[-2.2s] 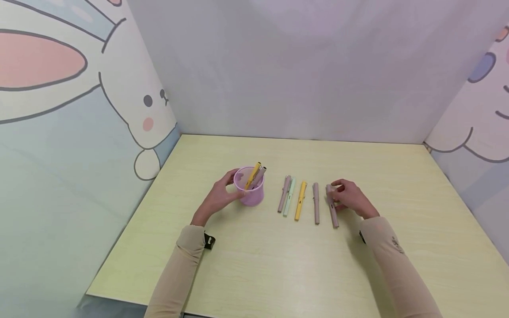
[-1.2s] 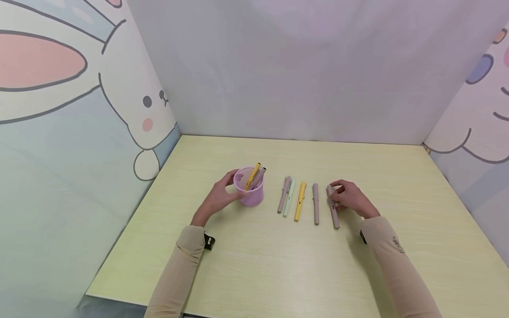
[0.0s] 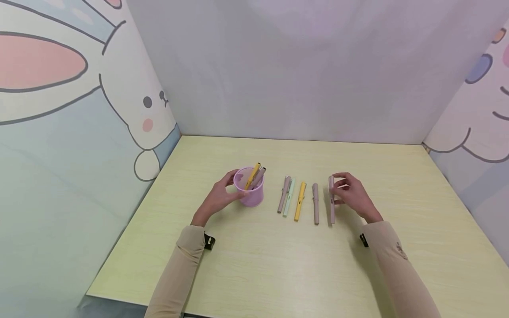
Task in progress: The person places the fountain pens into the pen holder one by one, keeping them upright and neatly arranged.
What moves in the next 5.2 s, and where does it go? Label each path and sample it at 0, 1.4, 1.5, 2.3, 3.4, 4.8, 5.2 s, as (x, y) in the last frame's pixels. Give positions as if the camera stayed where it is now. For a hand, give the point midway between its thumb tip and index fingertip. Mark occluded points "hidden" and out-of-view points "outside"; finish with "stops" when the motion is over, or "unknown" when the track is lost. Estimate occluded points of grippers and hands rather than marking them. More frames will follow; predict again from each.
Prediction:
mauve fountain pen: (332, 200) (320, 185) (318, 183) (306, 179) (287, 171) (269, 166) (266, 167)
right hand: (334, 184) (326, 170) (324, 168) (313, 162) (296, 156) (281, 151) (277, 153)

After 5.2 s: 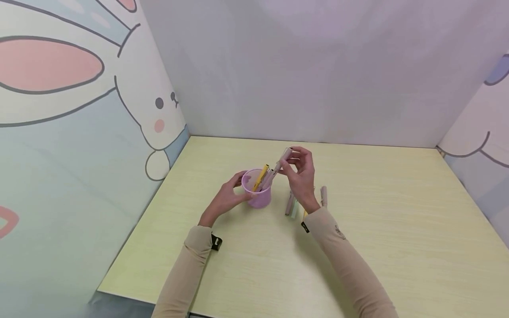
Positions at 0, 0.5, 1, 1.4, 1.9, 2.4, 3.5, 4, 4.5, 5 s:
mauve fountain pen: (276, 169) (269, 177) stops
right hand: (288, 155) (284, 162) (299, 160) (309, 160) (318, 162) (330, 164) (340, 172) (342, 176) (338, 181) (335, 185)

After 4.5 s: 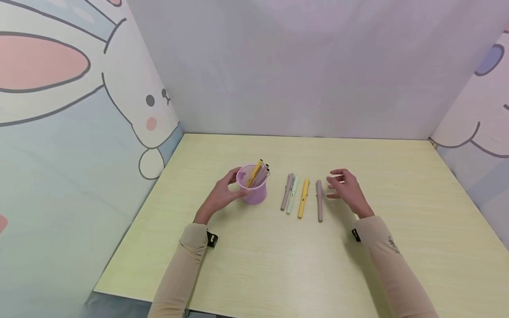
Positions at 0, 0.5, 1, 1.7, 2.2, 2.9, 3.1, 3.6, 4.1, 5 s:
right hand: (332, 175) (329, 179) (326, 181) (323, 181) (322, 181) (320, 187) (320, 188) (321, 189) (321, 188) (319, 181)

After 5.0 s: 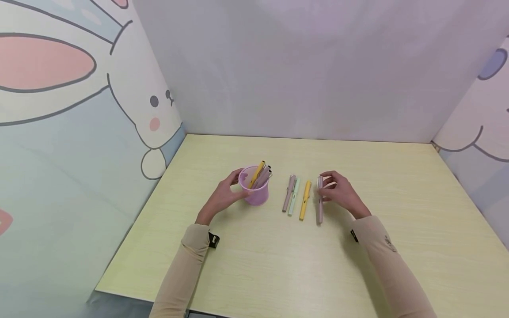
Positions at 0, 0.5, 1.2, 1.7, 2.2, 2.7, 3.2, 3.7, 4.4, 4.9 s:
mauve fountain pen: (321, 200) (317, 195) (312, 186) (305, 182) (296, 174) (289, 170) (280, 166) (274, 167) (271, 168) (267, 169)
right hand: (321, 183) (320, 179) (316, 169) (311, 166) (302, 160) (295, 156) (287, 150) (282, 152) (280, 156) (276, 158)

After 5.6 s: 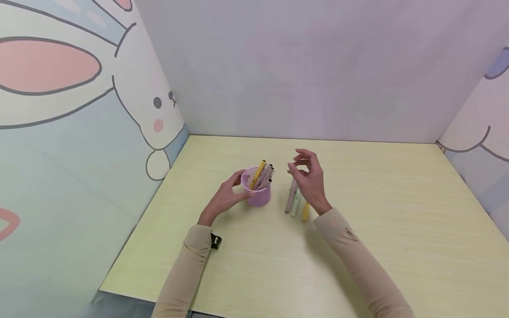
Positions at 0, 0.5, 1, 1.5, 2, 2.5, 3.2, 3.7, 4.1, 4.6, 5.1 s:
yellow fountain pen: (306, 211) (306, 211) (306, 211) (306, 211) (306, 211) (306, 211) (306, 211) (306, 211) (306, 211) (320, 195) (320, 194)
right hand: (294, 158) (310, 156) (325, 156) (331, 160) (333, 165) (330, 172) (325, 177) (321, 178) (318, 179) (316, 181) (315, 183)

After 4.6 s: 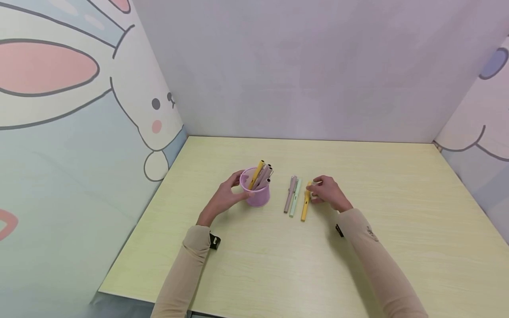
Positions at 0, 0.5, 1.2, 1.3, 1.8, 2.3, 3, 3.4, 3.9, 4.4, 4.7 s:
yellow fountain pen: (306, 201) (306, 201) (308, 201) (308, 201) (309, 201) (309, 202) (310, 196) (308, 193) (307, 187) (306, 183) (304, 180)
right hand: (312, 185) (310, 187) (310, 189) (310, 189) (312, 189) (311, 188) (312, 181) (310, 177) (310, 172) (310, 167) (308, 165)

